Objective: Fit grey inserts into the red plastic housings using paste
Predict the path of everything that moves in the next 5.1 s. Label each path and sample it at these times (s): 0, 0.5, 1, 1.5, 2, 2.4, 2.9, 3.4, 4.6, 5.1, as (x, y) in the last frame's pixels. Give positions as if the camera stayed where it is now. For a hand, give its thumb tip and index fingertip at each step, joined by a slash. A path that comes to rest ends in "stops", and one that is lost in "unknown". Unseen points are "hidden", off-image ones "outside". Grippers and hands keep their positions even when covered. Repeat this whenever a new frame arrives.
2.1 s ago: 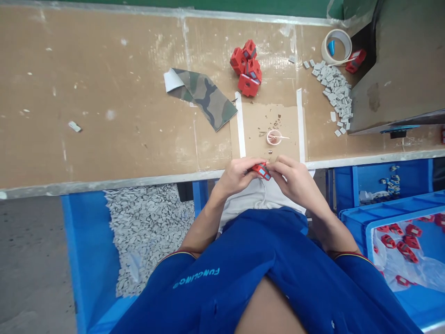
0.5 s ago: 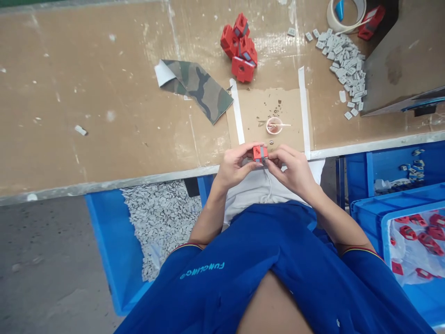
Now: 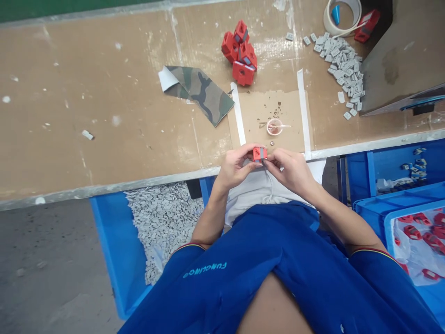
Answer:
red plastic housing: (259, 154) (256, 153) (259, 159) (397, 185) outside outside outside hidden hidden hidden
red plastic housing: (243, 74) (243, 74) (243, 74) (243, 74) (243, 74) (246, 64) (244, 132) (237, 138) (252, 147) (254, 147)
thin paste applicator stick: (280, 126) (280, 126) (280, 126) (280, 126) (280, 126) (280, 126) (280, 126) (279, 120) (268, 139) (266, 139)
small grey insert: (262, 153) (259, 153) (257, 160) hidden hidden hidden hidden hidden hidden hidden
left hand: (265, 168)/(266, 149) (263, 166)/(263, 147) (262, 169)/(259, 149) (342, 193)/(345, 167) (200, 111)/(195, 110) (253, 85)/(252, 67) (232, 107)/(240, 116) (251, 145)/(243, 136) (261, 152)/(256, 140) (261, 152)/(258, 140)
right hand: (267, 162)/(270, 169) (263, 160)/(268, 169) (267, 171)/(265, 165) (374, 188)/(383, 185) outside outside (288, 136)/(289, 121) (280, 118)/(278, 122) (277, 141)/(280, 142) (273, 141)/(275, 141)

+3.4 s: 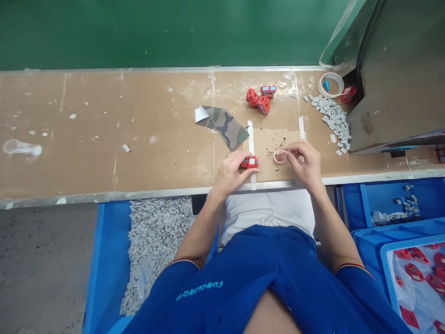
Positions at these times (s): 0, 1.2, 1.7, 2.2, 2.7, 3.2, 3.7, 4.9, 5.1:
red plastic housing: (249, 162) (262, 171) (263, 171) (263, 171) (261, 170) (261, 172) (266, 179) (268, 181) (267, 174)
thin paste applicator stick: (284, 152) (275, 166) (274, 166) (285, 158) stops
left hand: (260, 169)/(254, 162) (269, 176)/(265, 166) (268, 176)/(266, 165) (267, 178)/(263, 169) (266, 178)/(262, 168) (266, 179)/(264, 168) (268, 184)/(272, 170) (271, 186)/(274, 173) (272, 187)/(271, 166)
right hand: (285, 151)/(283, 153) (282, 169)/(284, 169) (279, 168)/(281, 168) (290, 158)/(288, 160) (343, 149)/(340, 145) (336, 156)/(332, 156) (275, 177)/(274, 177) (275, 181)/(271, 181) (274, 177)/(271, 177)

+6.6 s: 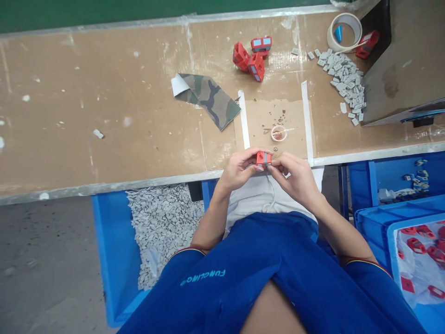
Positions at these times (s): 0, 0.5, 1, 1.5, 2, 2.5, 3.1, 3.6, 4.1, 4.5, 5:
red plastic housing: (264, 159) (261, 159) (267, 176) (432, 165) outside outside hidden hidden hidden hidden hidden
red plastic housing: (257, 67) (257, 67) (257, 67) (257, 67) (257, 67) (249, 91) (241, 147) (258, 156) (264, 156) stops
thin paste applicator stick: (285, 131) (285, 131) (285, 131) (285, 131) (285, 131) (285, 131) (283, 129) (286, 125) (288, 143) (276, 149) (283, 142)
small grey insert: (266, 158) (264, 159) (258, 166) hidden hidden hidden hidden hidden hidden hidden hidden
left hand: (265, 168)/(270, 153) (264, 170)/(269, 154) (260, 175)/(263, 155) (328, 156)/(337, 126) (246, 88)/(246, 77) (247, 100)/(249, 91) (242, 156)/(241, 128) (264, 166)/(265, 149) (266, 162)/(268, 150) stops
right hand: (270, 166)/(271, 172) (268, 166)/(274, 176) (270, 181)/(266, 179) (406, 169)/(399, 175) outside (421, 142)/(416, 145) (287, 131)/(285, 126) (291, 123)/(289, 126) (301, 140)/(302, 140) (281, 149)/(281, 149) (292, 144)/(291, 143)

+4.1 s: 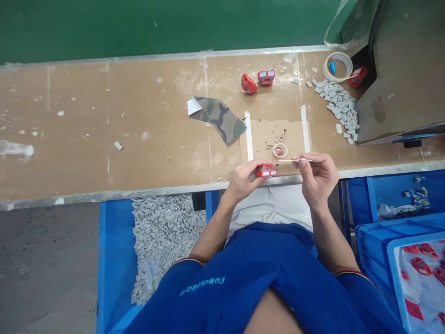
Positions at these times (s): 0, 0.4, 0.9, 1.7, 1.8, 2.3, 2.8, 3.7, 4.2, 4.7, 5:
thin paste applicator stick: (288, 161) (277, 165) (283, 160) (285, 149) stops
small grey insert: hidden hidden hidden hidden hidden (320, 147) (321, 155) (271, 173) (270, 177) (266, 170) (264, 170)
right hand: (299, 159)/(300, 159) (282, 166)/(282, 166) (292, 162)/(290, 161) (346, 138)/(338, 134) (346, 134)/(337, 132) (319, 145)/(314, 140) (323, 155)/(320, 157) (273, 174)/(271, 180) (274, 179)/(270, 182) (271, 177)/(267, 177) (268, 176)/(265, 179)

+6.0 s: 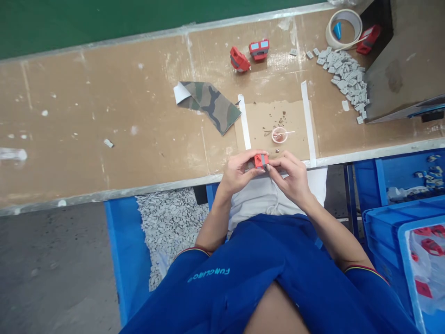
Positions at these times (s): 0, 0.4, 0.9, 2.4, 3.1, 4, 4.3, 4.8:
red plastic housing: (261, 161) (263, 161) (263, 159) (259, 166) (294, 187) outside outside outside
red plastic housing: (240, 59) (240, 59) (240, 59) (240, 59) (240, 59) (218, 113) (235, 128) (239, 138)
small grey insert: (264, 160) (266, 160) (265, 158) (254, 159) hidden hidden hidden hidden
left hand: (267, 174)/(267, 154) (267, 174)/(267, 155) (267, 173)/(267, 155) (260, 173)/(261, 156) (295, 189)/(286, 171) (206, 93)/(215, 103) (239, 134)/(235, 121) (247, 143)/(238, 130)
right hand: (267, 167)/(264, 168) (269, 168)/(271, 175) (269, 168)/(269, 174) (269, 175)/(263, 169) (289, 185)/(288, 174) outside outside outside

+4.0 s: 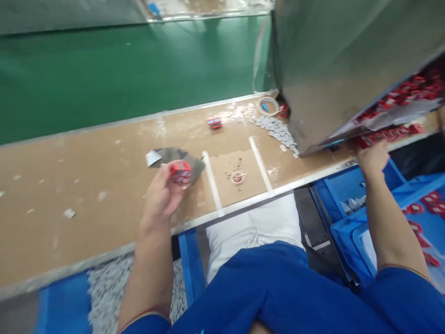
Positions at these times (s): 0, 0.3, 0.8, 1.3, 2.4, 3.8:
red plastic housing: (366, 143) (365, 145) (362, 141) (360, 142) (345, 146) (345, 146)
red plastic housing: (180, 173) (194, 182) (202, 187) (204, 187) (212, 193) (226, 198)
thin paste applicator stick: (241, 175) (241, 175) (241, 175) (241, 175) (240, 176) (231, 191)
left hand: (168, 162)/(179, 165) (197, 186)/(197, 175) (209, 190)/(201, 180) (209, 192)/(203, 180) (210, 194)/(215, 182) (230, 202)/(230, 192)
right hand: (356, 145)/(366, 136) (357, 155)/(360, 148) (367, 141)/(364, 139) (356, 145)/(359, 140) (240, 182)/(241, 173) (233, 190)/(234, 188)

